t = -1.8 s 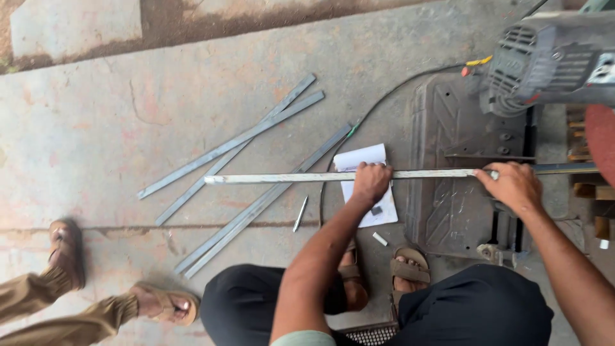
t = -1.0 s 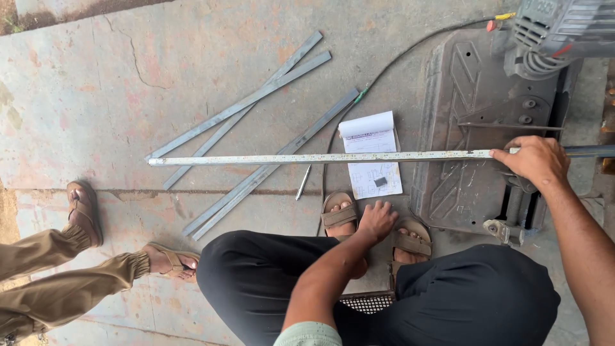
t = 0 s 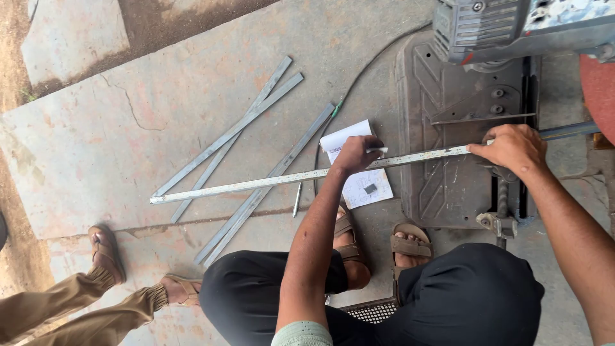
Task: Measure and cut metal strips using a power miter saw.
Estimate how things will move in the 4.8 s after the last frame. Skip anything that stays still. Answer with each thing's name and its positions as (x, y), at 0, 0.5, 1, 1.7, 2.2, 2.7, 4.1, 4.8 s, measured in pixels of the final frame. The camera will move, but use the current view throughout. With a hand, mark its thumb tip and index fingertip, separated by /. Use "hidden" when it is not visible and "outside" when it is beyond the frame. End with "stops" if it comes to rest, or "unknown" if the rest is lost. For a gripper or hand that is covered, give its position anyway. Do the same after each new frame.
white chalk piece: (379, 150) (390, 154) (395, 155) (395, 155) (395, 155) (394, 156) (347, 146) (383, 227)
left hand: (381, 153)/(382, 145) (388, 154)/(388, 150) (392, 153)/(392, 152) (392, 153)/(391, 153) (391, 152)/(390, 152) (392, 154)/(390, 152) (357, 144)/(353, 139) (384, 225)/(380, 221)

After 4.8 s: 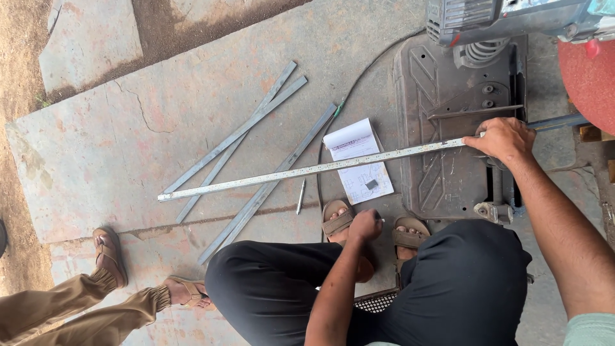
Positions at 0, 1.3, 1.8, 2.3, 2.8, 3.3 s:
white tape measure: (482, 135) (431, 207) stops
flat grey metal strip: (320, 168) (340, 151) (339, 154) (341, 142) (339, 134) (344, 134)
long flat grey metal strip: (558, 122) (507, 124) (531, 114) hidden hidden hidden
Bosch chop saw with red disc: (529, 23) (529, 23) (589, 55) outside (554, 93) (597, 108)
left hand: (382, 219)/(377, 216) (332, 160)/(327, 154) (302, 166)/(301, 164) (327, 145)/(320, 144) (333, 137)/(325, 136) (337, 138)/(329, 136)
right hand: (462, 144)/(480, 134) (464, 191)/(474, 174) unknown

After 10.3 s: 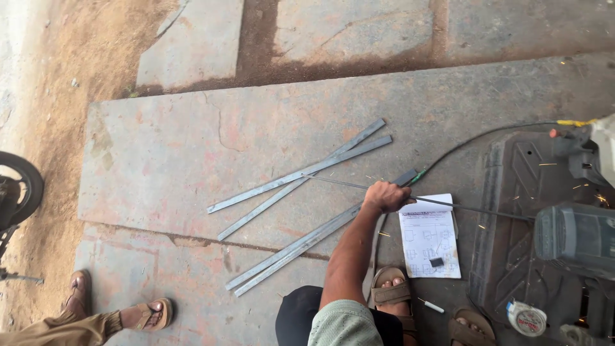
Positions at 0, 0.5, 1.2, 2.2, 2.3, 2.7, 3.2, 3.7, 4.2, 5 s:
flat grey metal strip: (447, 204) (443, 202) (442, 198) (428, 191) (421, 201) (491, 251) (557, 270) (569, 278) (555, 266) outside
left hand: (415, 204)/(403, 200) (418, 204)/(403, 197) (418, 198)/(403, 193) (413, 194)/(400, 188) (414, 206)/(407, 196) (403, 302)/(393, 290) (450, 333)/(452, 330) outside (428, 332)/(445, 302) (380, 272)/(387, 256)

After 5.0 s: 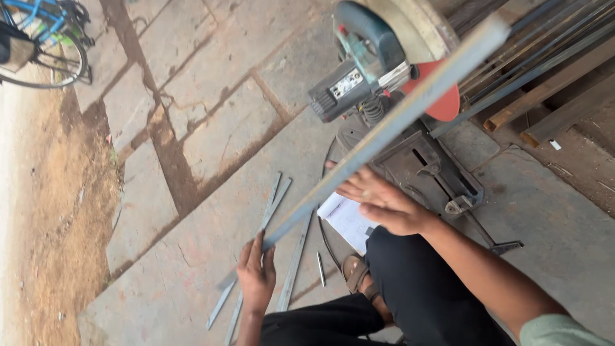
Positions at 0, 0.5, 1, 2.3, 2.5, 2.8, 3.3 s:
flat grey metal strip: (346, 168) (252, 257) (350, 232) (349, 214) (345, 210) stops
left hand: (270, 251)/(263, 234) (284, 276)/(262, 238) (322, 319)/(312, 309) (304, 296)/(295, 288) (295, 293)/(286, 283) (294, 294)/(285, 279) (294, 296)/(286, 277)
right hand: (361, 208)/(356, 163) (290, 253)/(302, 242) (371, 61)/(359, 32) (377, 188)/(367, 184) (373, 185)/(368, 179) stops

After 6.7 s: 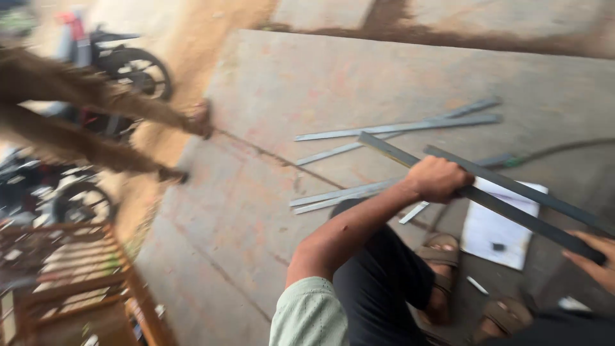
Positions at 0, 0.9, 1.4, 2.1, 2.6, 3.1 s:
flat grey metal strip: (495, 205) (544, 229) (546, 226) (549, 231) (519, 242) (514, 230)
long flat grey metal strip: (529, 193) (581, 255) (586, 252) (588, 258) outside (599, 285)
left hand: (461, 189)/(469, 184) (505, 212)/(519, 206) (504, 206)/(520, 205) (505, 207)/(515, 209) (513, 241)/(498, 239) (492, 221)/(482, 213)

